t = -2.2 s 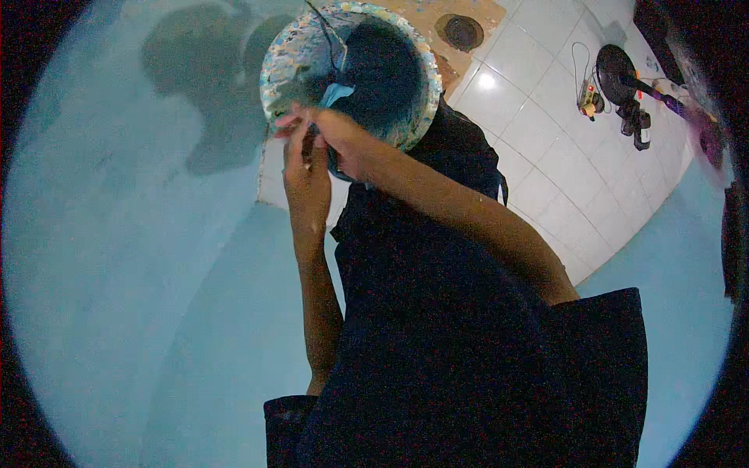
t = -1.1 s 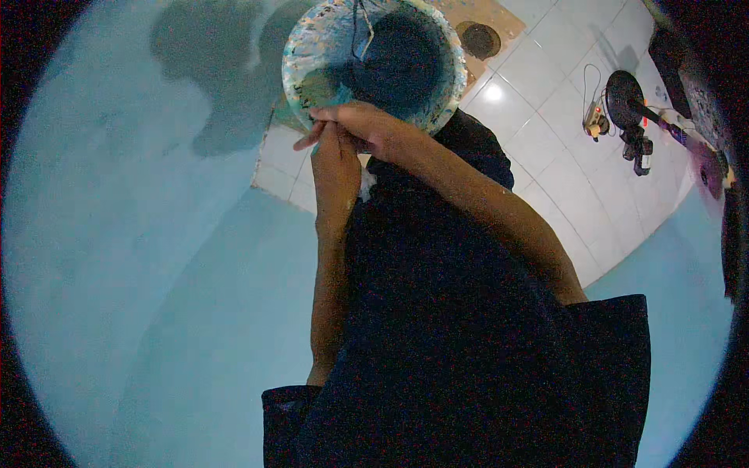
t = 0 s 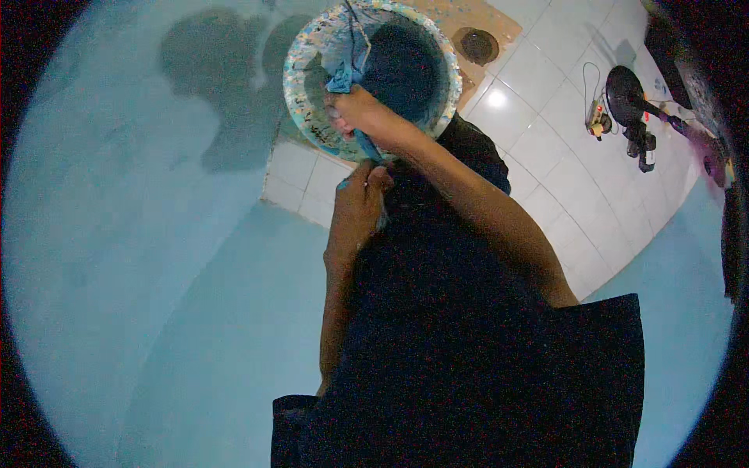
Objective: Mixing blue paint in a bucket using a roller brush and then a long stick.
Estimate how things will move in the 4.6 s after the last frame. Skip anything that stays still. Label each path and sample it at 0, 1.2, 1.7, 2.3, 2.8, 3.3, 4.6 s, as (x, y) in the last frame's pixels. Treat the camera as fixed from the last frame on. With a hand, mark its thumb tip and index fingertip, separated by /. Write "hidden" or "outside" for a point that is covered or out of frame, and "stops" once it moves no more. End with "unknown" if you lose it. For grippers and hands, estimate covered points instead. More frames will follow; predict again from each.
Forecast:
blue paint-coated plastic bag: (362, 138) (347, 130) (355, 129) (354, 122) (352, 130) (353, 130) (362, 133)
left hand: (382, 173)/(383, 173) (318, 129)/(323, 125) (338, 131)/(330, 120) (345, 131)/(345, 128) (351, 136)/(341, 115) (331, 125)/(329, 111) (346, 123)/(345, 113)
right hand: (325, 103)/(329, 111) (309, 110)/(308, 129) (320, 100)/(310, 87) (330, 95)/(306, 110) (339, 112)/(331, 121) (333, 105)/(334, 110) (341, 98)/(325, 126)

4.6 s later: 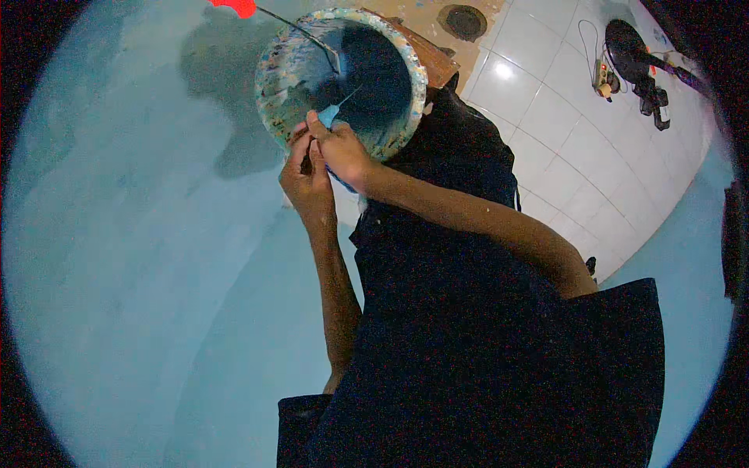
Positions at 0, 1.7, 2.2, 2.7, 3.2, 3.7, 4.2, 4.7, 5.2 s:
blue paint-coated plastic bag: (335, 146) (329, 142) (327, 138) (318, 130) (311, 119) (312, 117) (325, 105) (320, 106) (329, 115)
left hand: (315, 142)/(314, 131) (308, 123)/(313, 118) (299, 124)/(300, 120) (289, 118)/(291, 112) (293, 106)/(293, 109) (289, 102)/(298, 108) (336, 132)/(346, 130) (331, 133)/(340, 133) (334, 141)/(336, 137)
right hand: (308, 118)/(302, 146) (314, 112)/(306, 122) (307, 128)/(313, 140) (302, 123)/(313, 137) (303, 119)/(320, 133) (307, 118)/(321, 133) (312, 80)/(307, 97) (297, 106)/(297, 130) (317, 112)/(318, 126)

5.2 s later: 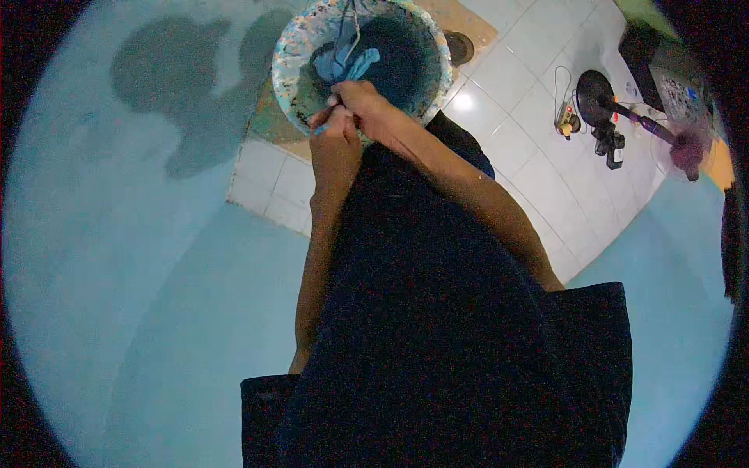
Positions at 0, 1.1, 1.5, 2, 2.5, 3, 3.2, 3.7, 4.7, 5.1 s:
blue paint-coated plastic bag: (348, 91) (351, 106) (368, 102) (353, 86) (341, 87) (356, 82) (353, 84) (388, 98) (403, 98) (387, 97)
left hand: (349, 116)/(349, 113) (364, 139)/(359, 142) (297, 105)/(295, 93) (342, 80)/(333, 73) (328, 86)/(331, 85) (339, 86)/(339, 85) (337, 88)/(336, 84) (328, 106)/(331, 94) (280, 137)/(288, 129) (365, 118)/(368, 111)
right hand: (332, 87)/(329, 100) (321, 65)/(328, 70) (327, 70)/(334, 78) (339, 78)/(346, 92) (336, 94)/(340, 98) (352, 85)/(356, 86) (347, 87)/(357, 88) (368, 74)/(379, 85) (383, 70)/(385, 85) (374, 58)/(358, 74)

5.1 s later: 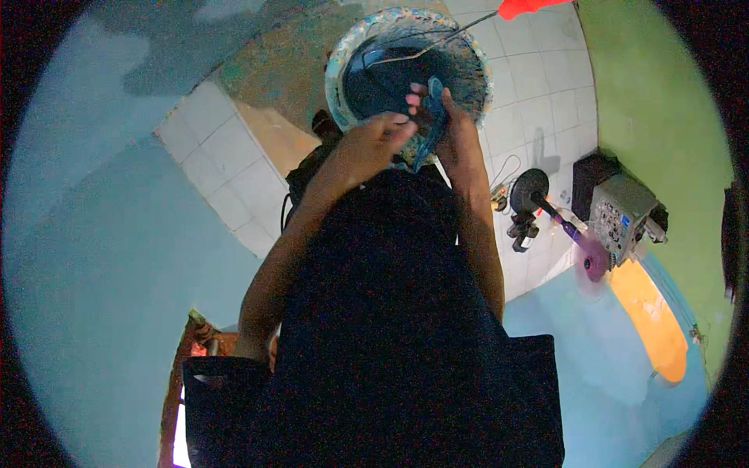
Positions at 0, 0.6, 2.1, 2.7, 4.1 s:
blue paint-coated plastic bag: (431, 123) (430, 108) (405, 133) (398, 129) (404, 118)
left hand: (405, 128)/(399, 122) (414, 129)/(412, 128) (400, 163)/(392, 161) (399, 161)/(388, 163) (407, 115)/(401, 95)
right hand: (447, 88)/(418, 89) (440, 99)/(411, 101) (404, 112)/(398, 113) (391, 98)/(391, 103) (426, 100)/(409, 100)

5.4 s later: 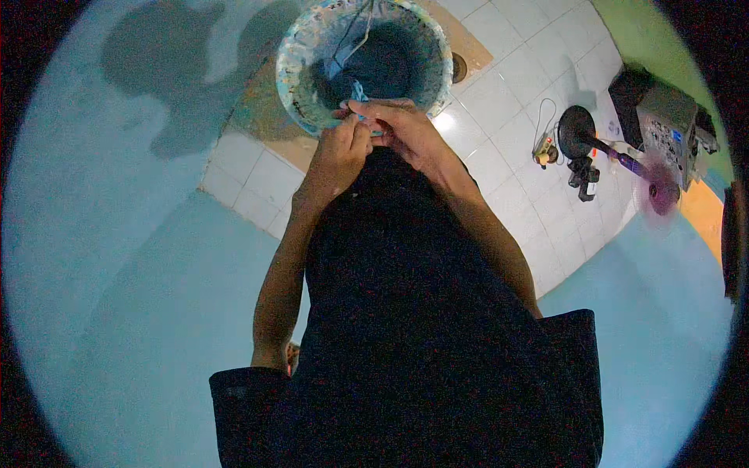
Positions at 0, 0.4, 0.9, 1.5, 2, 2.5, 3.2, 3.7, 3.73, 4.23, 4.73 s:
blue paint-coated plastic bag: (358, 108) (368, 102) (374, 105) (385, 112) (384, 107) (388, 113) (387, 112) (285, 108) (276, 110) (274, 122) hidden
left hand: (370, 134)/(366, 120) (366, 121)/(365, 116) (379, 121)/(377, 125) (387, 122)/(385, 127) (384, 121)/(379, 126) (390, 123)/(386, 131) (390, 122)/(390, 132) (291, 124)/(297, 125) (281, 124)/(287, 125) (266, 132)/(249, 127) (282, 163)/(257, 152)
right hand: (361, 104)/(351, 113) (367, 104)/(359, 120) (372, 107)/(376, 120) (383, 101)/(396, 116) (388, 106)/(388, 101) (392, 105)/(398, 111) (389, 107)/(394, 110) (414, 109)/(417, 95) (416, 110)/(420, 96) (415, 119)/(408, 95) (407, 131)/(414, 109)

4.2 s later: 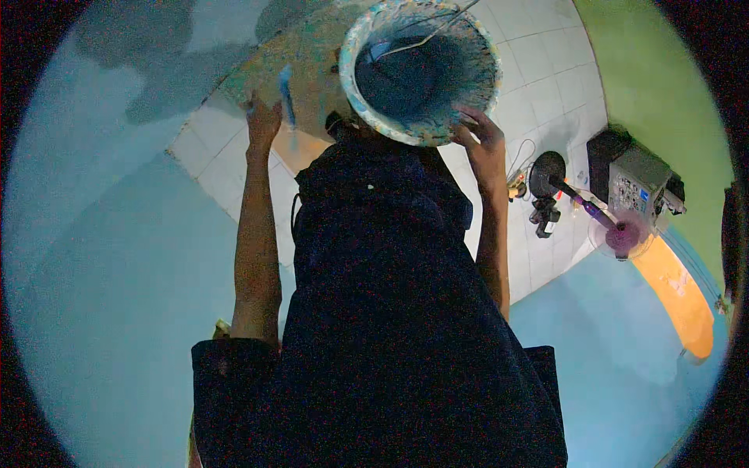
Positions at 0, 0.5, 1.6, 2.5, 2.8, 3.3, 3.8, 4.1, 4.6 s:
gray plastic water dipper: (457, 91) (457, 91) (457, 91) (457, 96) (486, 104) (542, 133) (425, 114) (375, 83) (379, 70)
left hand: (276, 101)/(258, 91) (280, 138)/(257, 121) (305, 153)/(305, 160) (321, 165)/(320, 168) (324, 206)/(323, 206) (432, 142)/(407, 125) (378, 113)/(371, 96) (334, 94)/(319, 55) (345, 74)/(323, 25)
right hand: (456, 129)/(456, 106) (450, 137)/(456, 120) (456, 147)/(455, 148) (456, 111)/(459, 111) (487, 123)/(484, 123) (543, 163)/(537, 157) (452, 156)/(452, 138) (452, 113)/(452, 100) (430, 95)/(427, 88)

